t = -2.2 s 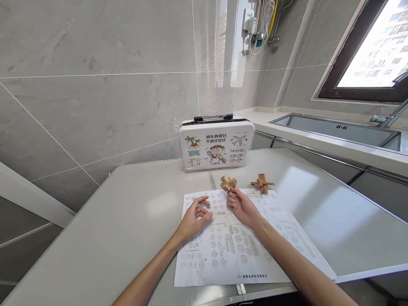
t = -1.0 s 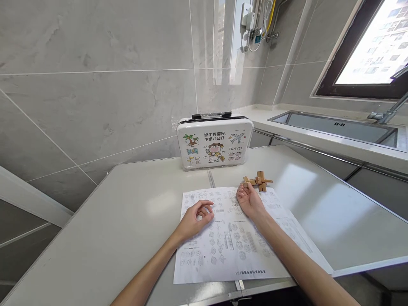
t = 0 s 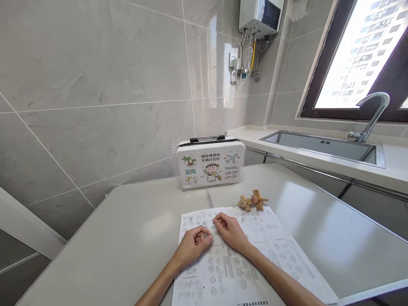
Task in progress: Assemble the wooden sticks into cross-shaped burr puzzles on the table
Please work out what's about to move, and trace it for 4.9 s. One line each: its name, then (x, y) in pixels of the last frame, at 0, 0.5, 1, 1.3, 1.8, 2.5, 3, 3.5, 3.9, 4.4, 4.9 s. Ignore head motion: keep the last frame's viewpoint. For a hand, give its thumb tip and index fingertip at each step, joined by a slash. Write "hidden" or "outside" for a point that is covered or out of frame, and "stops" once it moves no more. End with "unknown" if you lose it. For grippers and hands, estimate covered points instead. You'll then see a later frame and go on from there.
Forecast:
right hand: (214, 219)/(216, 226) (213, 222)/(215, 229) (213, 223)/(214, 229) (214, 223)/(215, 229) (214, 222)/(215, 229) (214, 223)/(216, 229) (215, 220)/(217, 226) (225, 205)/(226, 216) (250, 195)/(249, 208) (258, 194)/(250, 190) (257, 194)/(253, 191)

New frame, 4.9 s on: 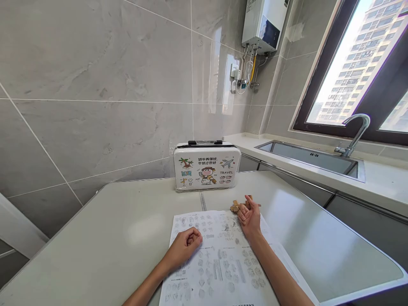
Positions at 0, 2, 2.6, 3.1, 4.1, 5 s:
flat-slat wooden cross puzzle: (251, 202) (249, 201) (219, 207) (200, 225) (199, 229) (198, 228)
left hand: (203, 237)/(200, 244) (203, 237)/(200, 244) (201, 232)/(199, 239) (196, 234)/(199, 215) (205, 246)/(198, 214) (205, 245)/(196, 215)
right hand: (250, 199)/(246, 197) (240, 201)/(236, 201) (215, 224)/(209, 222) (207, 245)/(198, 248) (207, 234)/(202, 234) (208, 229)/(204, 224)

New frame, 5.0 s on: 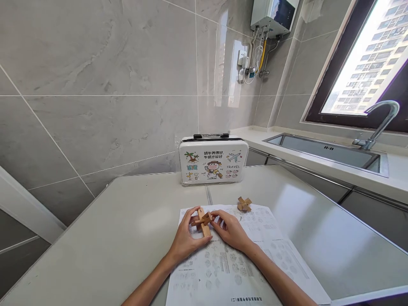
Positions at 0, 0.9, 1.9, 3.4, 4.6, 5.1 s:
flat-slat wooden cross puzzle: (203, 221) (205, 227) (205, 224) (214, 209) (206, 227) (206, 226)
C-notched flat wooden slat: hidden hidden hidden (217, 209) (208, 226) (209, 225)
left hand: (210, 237)/(202, 208) (213, 243)/(206, 212) (213, 238)/(208, 220) (198, 219)/(195, 210) (213, 246)/(202, 209) (209, 244)/(202, 210)
right hand: (213, 222)/(209, 217) (213, 219)/(219, 231) (215, 215)/(221, 228) (224, 204)/(227, 217) (216, 216)/(222, 229) (216, 216)/(221, 229)

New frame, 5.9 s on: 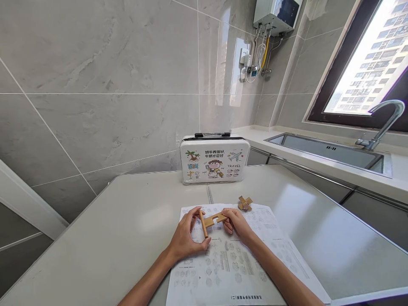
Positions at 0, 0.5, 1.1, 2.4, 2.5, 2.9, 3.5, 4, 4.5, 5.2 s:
flat-slat wooden cross puzzle: (205, 224) (204, 223) (204, 223) (200, 220) (202, 221) (204, 227) (203, 227) (201, 226) (198, 225) (191, 217)
slotted flat wooden slat: hidden hidden hidden (191, 226) hidden hidden hidden hidden hidden (175, 218)
C-notched flat wooden slat: (215, 219) (215, 219) (215, 218) (219, 210) (217, 211) (216, 212) (211, 217) (207, 221) (202, 223) (197, 214)
left hand: (206, 240)/(202, 208) (206, 239)/(201, 208) (206, 239)/(202, 208) (204, 232)/(197, 206) (205, 234)/(200, 207) (208, 241)/(207, 212) (205, 236)/(206, 213) (205, 238)/(205, 211) (207, 235)/(206, 213) (196, 221)/(200, 209)
right hand: (221, 210)/(229, 222) (222, 210)/(229, 222) (222, 211)/(229, 221) (227, 204)/(233, 217) (225, 205)/(230, 218) (221, 207)/(225, 219) (218, 215)/(222, 221) (213, 225)/(216, 228) (212, 233)/(205, 229) (214, 224)/(210, 226)

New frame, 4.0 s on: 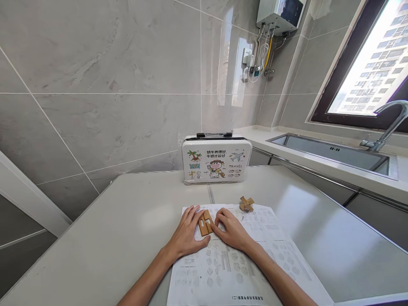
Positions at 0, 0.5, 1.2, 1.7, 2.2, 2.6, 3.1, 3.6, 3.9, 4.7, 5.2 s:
small chunky wooden burr puzzle: (246, 204) (246, 204) (246, 204) (246, 204) (247, 203) (244, 203) (217, 207) (208, 225) (206, 220) (209, 226) (204, 220)
flat-slat wooden cross puzzle: (203, 226) (199, 224) (193, 217) (188, 215) stops
C-notched flat wooden slat: (208, 221) (204, 223) (198, 213) (200, 211) stops
left hand: (206, 237)/(206, 211) (208, 235)/(207, 213) (198, 221)/(201, 208) (207, 232)/(214, 231) (207, 234)/(214, 236) (208, 235)/(214, 237) (206, 222)/(205, 217) (214, 237)/(214, 216) (211, 230)/(208, 209) (215, 236)/(210, 213) (209, 224)/(207, 215)
right hand: (214, 225)/(217, 228) (213, 232)/(206, 229) (216, 224)/(212, 226) (228, 205)/(230, 200) (233, 205)/(243, 202) (235, 203)/(240, 201) (222, 211)/(224, 217) (217, 227)/(219, 233) (217, 216)/(212, 217) (212, 231)/(210, 232) (212, 221)/(210, 218)

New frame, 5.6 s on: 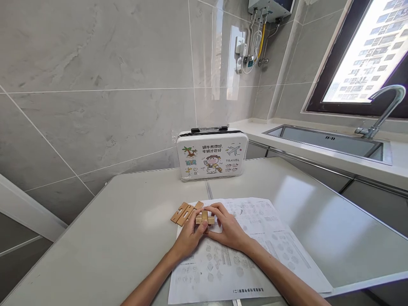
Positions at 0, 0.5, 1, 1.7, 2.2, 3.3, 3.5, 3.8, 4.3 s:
small chunky wooden burr puzzle: (205, 218) (198, 211) (196, 209) (203, 212) (205, 214) (208, 219) (206, 220) (201, 220) (196, 219)
short notched wooden stick: hidden (212, 212) (209, 216) (208, 221) (208, 221) (215, 219) (213, 219) (205, 221) (202, 218)
left hand: (206, 220)/(207, 210) (194, 209)/(200, 206) (200, 213)/(195, 202) (208, 222)/(201, 204) (210, 227)/(203, 205) (207, 228)/(209, 208) (209, 231)/(211, 209) (209, 228)/(209, 212) (210, 241)/(208, 248)
right hand: (208, 233)/(203, 209) (213, 224)/(212, 205) (210, 228)/(210, 212) (211, 217)/(208, 210) (214, 209)/(211, 213) (218, 209)/(216, 213) (215, 212)/(213, 211) (211, 219)/(209, 221) (214, 217)/(210, 219)

